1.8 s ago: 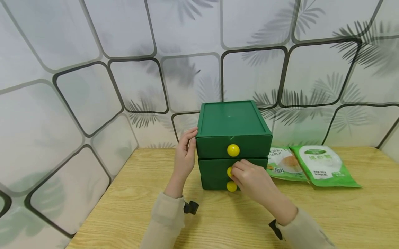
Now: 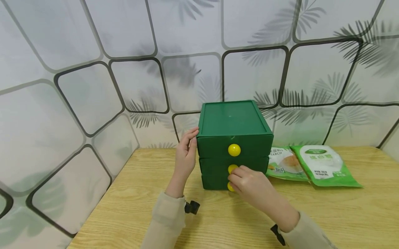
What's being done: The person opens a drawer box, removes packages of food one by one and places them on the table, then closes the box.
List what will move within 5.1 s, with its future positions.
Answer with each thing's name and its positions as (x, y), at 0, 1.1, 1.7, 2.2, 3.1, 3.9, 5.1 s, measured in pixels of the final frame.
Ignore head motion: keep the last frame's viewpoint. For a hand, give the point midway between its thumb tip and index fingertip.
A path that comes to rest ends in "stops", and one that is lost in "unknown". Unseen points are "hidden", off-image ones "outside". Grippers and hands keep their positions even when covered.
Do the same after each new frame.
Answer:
green drawer with yellow knob: (221, 184) (224, 183) (225, 184) (224, 184) (224, 192) (225, 201) (227, 207)
right hand: (230, 183) (236, 191) (236, 190) (235, 192) (235, 200) (238, 211) (238, 221)

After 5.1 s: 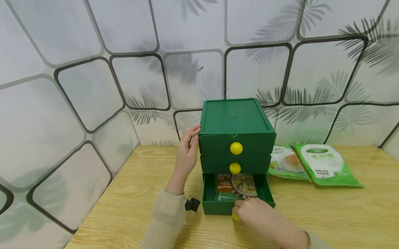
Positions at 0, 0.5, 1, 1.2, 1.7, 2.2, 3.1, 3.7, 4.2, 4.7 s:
green drawer with yellow knob: (228, 205) (228, 206) (228, 207) (228, 207) (228, 210) (229, 214) (230, 229) (230, 229) (238, 230) (238, 230)
right hand: (239, 219) (239, 219) (238, 220) (239, 223) (240, 227) (237, 238) outside outside (241, 223) (239, 200)

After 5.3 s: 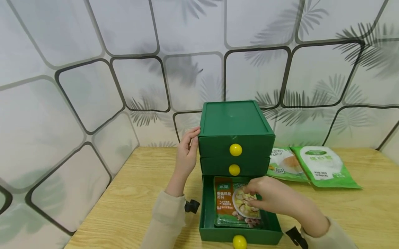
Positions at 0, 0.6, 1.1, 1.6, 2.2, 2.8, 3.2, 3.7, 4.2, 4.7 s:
orange and green soup mix packet: (237, 202) (237, 202) (237, 202) (237, 202) (227, 200) stops
right hand: (245, 201) (250, 208) (252, 214) (249, 219) (242, 218) (237, 201) (240, 198) (235, 199) (240, 187) (242, 184)

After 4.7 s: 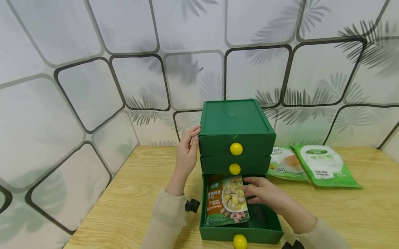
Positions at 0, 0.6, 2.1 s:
right hand: (243, 183) (233, 195) (243, 189)

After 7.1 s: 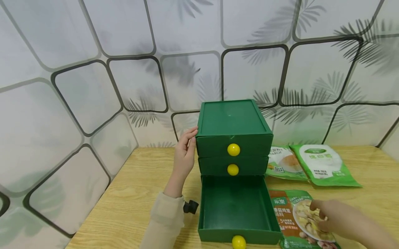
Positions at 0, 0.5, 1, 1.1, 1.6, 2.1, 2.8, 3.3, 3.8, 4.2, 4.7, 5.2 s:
orange and green soup mix packet: (299, 218) (298, 216) (297, 215) (296, 213) (294, 206) (294, 199) (295, 196) stops

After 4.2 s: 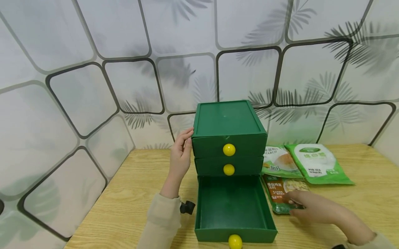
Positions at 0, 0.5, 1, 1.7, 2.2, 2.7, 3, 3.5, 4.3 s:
right hand: (283, 206) (275, 194) (260, 195) (241, 206) (234, 223) (232, 233) (233, 234) (232, 234) outside

